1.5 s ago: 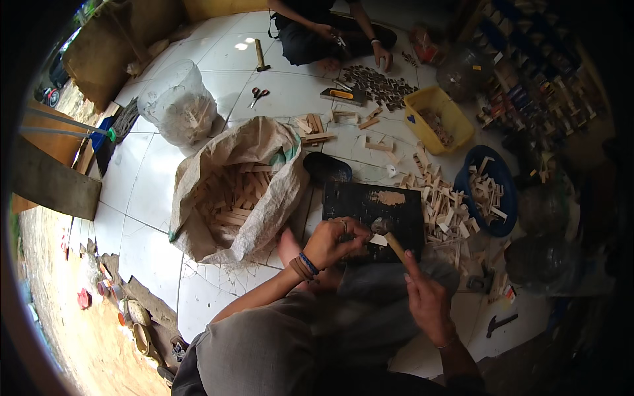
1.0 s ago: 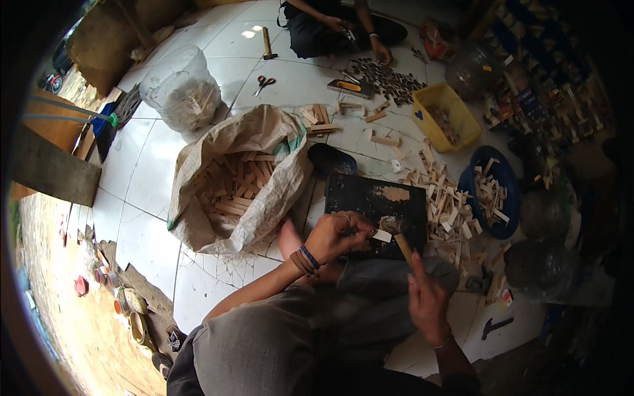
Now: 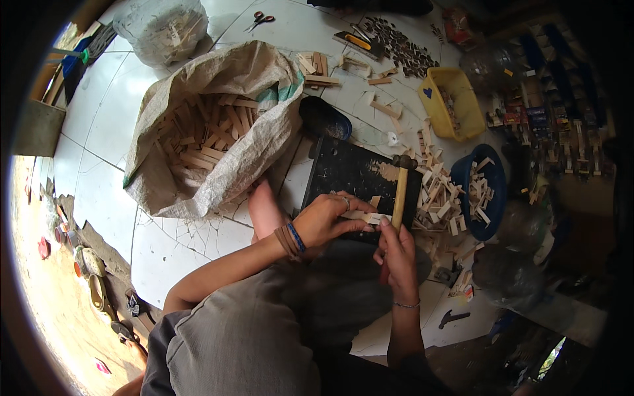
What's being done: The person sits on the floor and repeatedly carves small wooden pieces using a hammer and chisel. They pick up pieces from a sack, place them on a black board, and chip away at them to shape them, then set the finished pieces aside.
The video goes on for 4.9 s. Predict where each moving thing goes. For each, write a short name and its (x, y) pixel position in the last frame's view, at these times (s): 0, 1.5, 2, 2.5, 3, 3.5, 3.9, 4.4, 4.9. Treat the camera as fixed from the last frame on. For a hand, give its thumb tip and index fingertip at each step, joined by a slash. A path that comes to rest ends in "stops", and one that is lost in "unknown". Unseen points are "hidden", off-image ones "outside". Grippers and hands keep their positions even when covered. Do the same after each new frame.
wooden-handled ball-peen hammer: (399, 201) (405, 206) (389, 216) (406, 190) (371, 192) (375, 193) (381, 193) (376, 193) (388, 200)
small pale wooden slat: (377, 218) (382, 221) (366, 234) (393, 181) stops
small tan wooden slat: (374, 202) (374, 202) (374, 202) (374, 202) (362, 211) (361, 211) (364, 209) (361, 211) (358, 213)
thick wooden stick: (355, 215) (350, 205) (340, 224) (330, 208) (325, 200) hidden hidden hidden hidden
left hand: (367, 228)/(370, 212) (364, 221)/(368, 209) (356, 234)/(360, 227) (351, 213)/(352, 205) (344, 206)/(346, 193) (339, 206)/(344, 192) (339, 209)/(349, 196) (223, 141)/(226, 130) (183, 148)/(185, 140)
right hand: (385, 217)/(376, 226) (385, 220)/(378, 229) (367, 234)/(365, 237) (383, 198)/(387, 209) (353, 214)/(364, 211) (360, 216)/(369, 213) (364, 215)/(373, 214) (361, 217)/(370, 217) (386, 216)/(394, 211)

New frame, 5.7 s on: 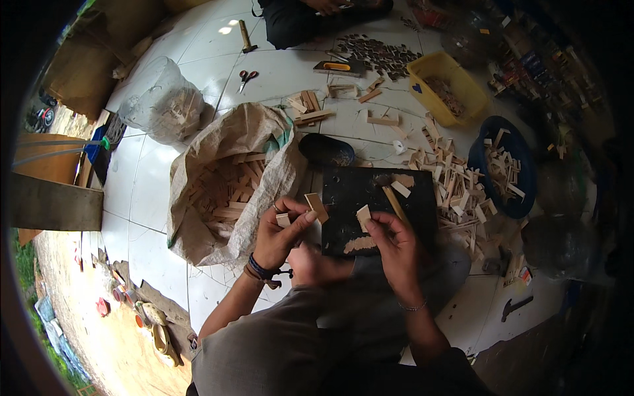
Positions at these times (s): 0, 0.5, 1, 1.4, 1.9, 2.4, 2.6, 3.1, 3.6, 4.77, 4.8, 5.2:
small tan wooden slat: (364, 218) (353, 221) (369, 232) (374, 239) (375, 242) (378, 226) stops
small flat pale wooden slat: (317, 207) (349, 219) (365, 232) (371, 239) (372, 243) (387, 220) (376, 230) (358, 231) (359, 230) (355, 228) stops
thick wooden stick: (283, 220) (317, 231) (328, 232) (333, 237) (336, 237) (337, 215) (337, 219) hidden hidden hidden hidden hidden
left hand: (310, 217)/(305, 213) (348, 231)/(345, 225) (359, 239)/(357, 235) (363, 248)/(361, 243) (362, 248)/(361, 243) (360, 211)/(363, 209) (365, 218)/(367, 209) (345, 224)/(342, 216) (351, 223)/(345, 219) stops
right hand: (368, 227)/(368, 220) (363, 239)/(362, 223) (371, 254)/(374, 227) (370, 263)/(374, 219) (372, 261)/(372, 224) (384, 237)/(383, 209) (375, 244)/(375, 220) (361, 244)/(358, 215) (417, 232)/(422, 221) (354, 243)/(355, 229) stops

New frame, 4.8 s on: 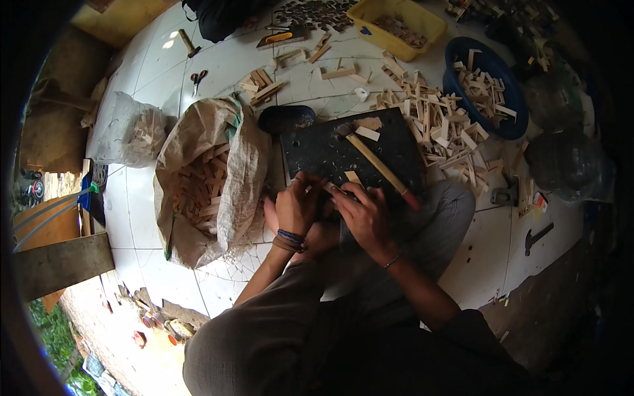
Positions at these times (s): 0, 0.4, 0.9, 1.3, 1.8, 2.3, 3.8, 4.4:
wooden-handled ball-peen hammer: (376, 163) (376, 163) (376, 163) (376, 163) (376, 163) (377, 149) (376, 174) (380, 158)
small flat pale wooden slat: (333, 188) (332, 188) (331, 187) (331, 187) (334, 188) (339, 188) (341, 189) (344, 176)
left hand: (324, 181)/(317, 180) (323, 182)/(317, 180) (320, 184)/(317, 182) (320, 183)/(316, 183) (318, 193)/(321, 183) (319, 193)/(319, 179) (327, 188)/(315, 177) (338, 188)/(318, 164)
right hand: (337, 204)/(333, 189) (338, 204)/(334, 189) (338, 203)/(333, 188) (339, 203)/(334, 188) (338, 202)/(333, 189) (387, 163)/(394, 153) (386, 194)/(387, 176) (347, 187)/(345, 170)

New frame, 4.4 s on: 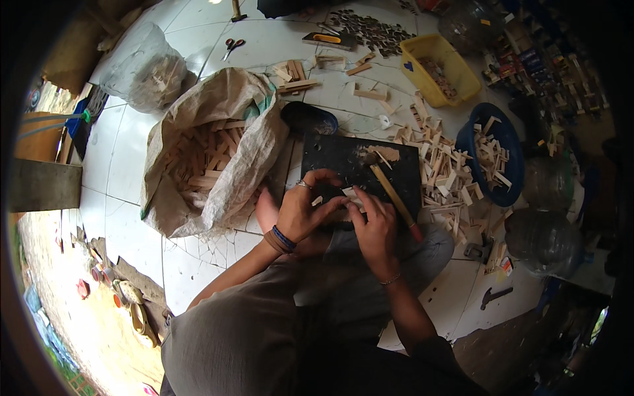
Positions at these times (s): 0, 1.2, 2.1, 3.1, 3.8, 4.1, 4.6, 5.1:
wooden-handled ball-peen hammer: (392, 196) (392, 196) (392, 196) (392, 196) (392, 196) (392, 196) (389, 190) (396, 209)
small flat pale wooden slat: (352, 193) (367, 207) (367, 204) (363, 204) (353, 205) (353, 204) (354, 200) (359, 204)
thick wooden stick: (317, 201) (345, 205) (345, 204) (343, 203) hidden hidden hidden hidden
left hand: (345, 202)/(335, 174) (350, 215)/(354, 198) (353, 214)/(357, 196) (348, 215)/(353, 199) (339, 207)/(343, 199) (339, 208)/(343, 198) (334, 207)/(337, 198) (339, 213)/(343, 204)
right hand: (351, 204)/(354, 187) (368, 216)/(368, 195) (369, 214)/(368, 193) (366, 212)/(362, 192) (355, 213)/(351, 194) (354, 211)/(351, 192) (389, 202)/(403, 187) (400, 237)/(409, 217)

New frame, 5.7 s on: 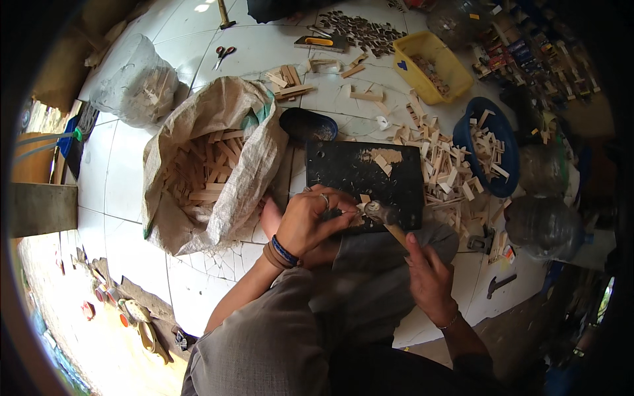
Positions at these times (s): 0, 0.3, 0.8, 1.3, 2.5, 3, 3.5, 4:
wooden-handled ball-peen hammer: (398, 234) (400, 234) (394, 187) (378, 177) (391, 177) (390, 177) (389, 176) (382, 173)
left hand: (348, 221)/(352, 209) (349, 221)/(352, 209) (352, 219)/(352, 212) (355, 222)/(353, 200) (363, 219)/(360, 199) (364, 219)/(359, 198) (360, 224)/(360, 201) (356, 212)/(357, 198)
right hand: (404, 260)/(402, 234) (405, 259)/(404, 234) (381, 208)/(385, 201) (366, 192)/(373, 212) (378, 193)/(378, 206) (376, 193)/(378, 207) (373, 192)/(378, 209) (368, 191)/(374, 204)

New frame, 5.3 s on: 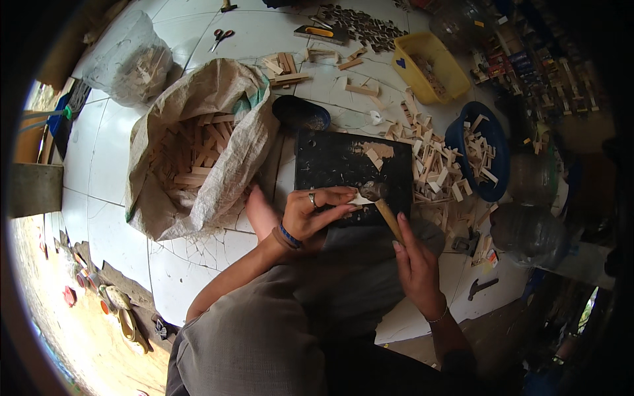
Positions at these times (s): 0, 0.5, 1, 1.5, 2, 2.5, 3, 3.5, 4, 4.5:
wooden-handled ball-peen hammer: (389, 218) (380, 222) (389, 219) (387, 222) (376, 171) (379, 164) (395, 215) (389, 219) (406, 219) (394, 218)
left hand: (348, 211)/(347, 202) (347, 212)/(346, 204) (349, 210)/(348, 202) (351, 213)/(349, 192) (354, 219)/(351, 195) (351, 207)/(356, 197) (353, 201)/(356, 196) (357, 197)/(362, 192) (359, 196)/(364, 190) (359, 200)/(355, 175)
right hand: (396, 246)/(401, 212) (390, 251)/(388, 220) (392, 247)/(396, 219) (390, 244)/(397, 215) (361, 186)/(359, 197) (370, 181)/(365, 192) (394, 237)/(400, 214) (395, 245)/(400, 214) (399, 247)/(408, 216) (399, 243)/(408, 212)

